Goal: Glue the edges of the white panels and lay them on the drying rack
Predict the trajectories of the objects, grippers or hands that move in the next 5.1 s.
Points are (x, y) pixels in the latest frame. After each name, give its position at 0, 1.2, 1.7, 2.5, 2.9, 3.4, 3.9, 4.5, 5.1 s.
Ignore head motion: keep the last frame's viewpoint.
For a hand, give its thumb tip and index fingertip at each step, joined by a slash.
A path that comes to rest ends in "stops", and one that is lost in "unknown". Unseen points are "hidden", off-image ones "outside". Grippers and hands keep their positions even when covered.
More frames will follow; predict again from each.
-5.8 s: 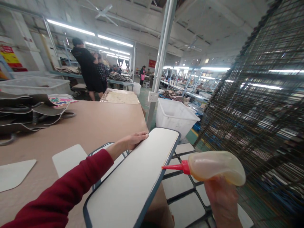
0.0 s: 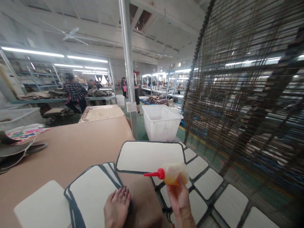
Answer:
glue squeeze bottle with red nozzle: (174, 174) (210, 157) (206, 156) (212, 172) (215, 174) (214, 173) (213, 174) (209, 170) (204, 167)
white panel with dark blue border: (151, 157) hidden (125, 179) (126, 180) (125, 179) (122, 174) (121, 172) (122, 180) (126, 183)
right hand: (178, 173)/(175, 170) (212, 158)/(214, 151) (208, 159)/(209, 147) (216, 178)/(213, 163) (217, 181)/(214, 162) (214, 180)/(212, 163) (209, 178)/(215, 165) (209, 173)/(218, 164) (203, 170)/(212, 162)

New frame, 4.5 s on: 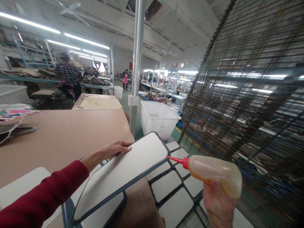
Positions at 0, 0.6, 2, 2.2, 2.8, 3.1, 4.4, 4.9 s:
glue squeeze bottle with red nozzle: (213, 172) (209, 169) hidden (196, 173) (194, 177) (193, 179) (196, 149) (201, 183)
white panel with dark blue border: (123, 174) (127, 177) (126, 183) (129, 183) (136, 174) (137, 170) (147, 169) (158, 172)
left hand: (133, 150)/(138, 150) (135, 153)/(139, 153) (138, 152)/(140, 156) (139, 152)/(140, 156) (142, 148)/(140, 151) (143, 145)/(140, 148) (151, 144)/(148, 144) (160, 152)/(159, 146)

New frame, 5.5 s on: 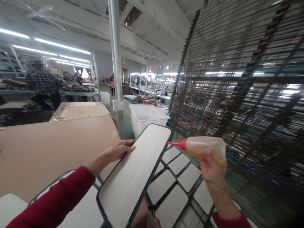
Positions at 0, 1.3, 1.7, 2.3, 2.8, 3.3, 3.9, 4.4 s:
glue squeeze bottle with red nozzle: (204, 148) (181, 165) (178, 162) (172, 156) (172, 147) (156, 169) (193, 161) (220, 173)
white panel with dark blue border: (135, 174) (132, 160) (132, 155) (132, 150) (129, 158) (138, 157) (152, 171) (167, 177)
left hand: (138, 149)/(142, 145) (132, 140)/(136, 137) (131, 138)/(134, 135) (130, 134)/(133, 131) (131, 139)/(134, 136) (138, 143)/(143, 140) (159, 150)/(162, 148) (172, 157)/(173, 156)
right hand: (205, 150)/(212, 143) (180, 170)/(185, 160) unknown

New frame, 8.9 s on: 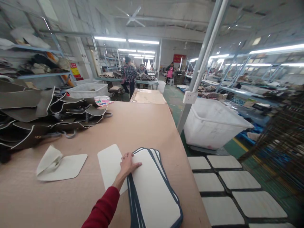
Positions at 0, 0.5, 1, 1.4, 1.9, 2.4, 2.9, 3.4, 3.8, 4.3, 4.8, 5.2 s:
white panel with dark blue border: (153, 189) (151, 189) (152, 187) (167, 177) (192, 178) outside outside outside outside outside outside outside
left hand: (138, 162)/(133, 156) (136, 161)/(130, 156) (135, 162)/(130, 157) (155, 166)/(150, 165) (205, 168)/(208, 165) outside outside outside outside outside outside outside

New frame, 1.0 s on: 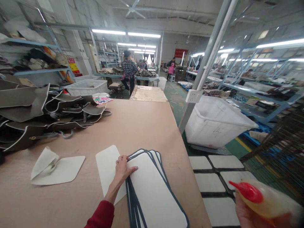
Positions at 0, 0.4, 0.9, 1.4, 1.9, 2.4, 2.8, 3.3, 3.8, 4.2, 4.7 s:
white panel with dark blue border: (153, 192) (170, 183) (200, 196) outside outside hidden outside outside outside outside outside
left hand: (135, 165)/(130, 159) (157, 171)/(152, 169) (216, 184)/(219, 179) outside unknown

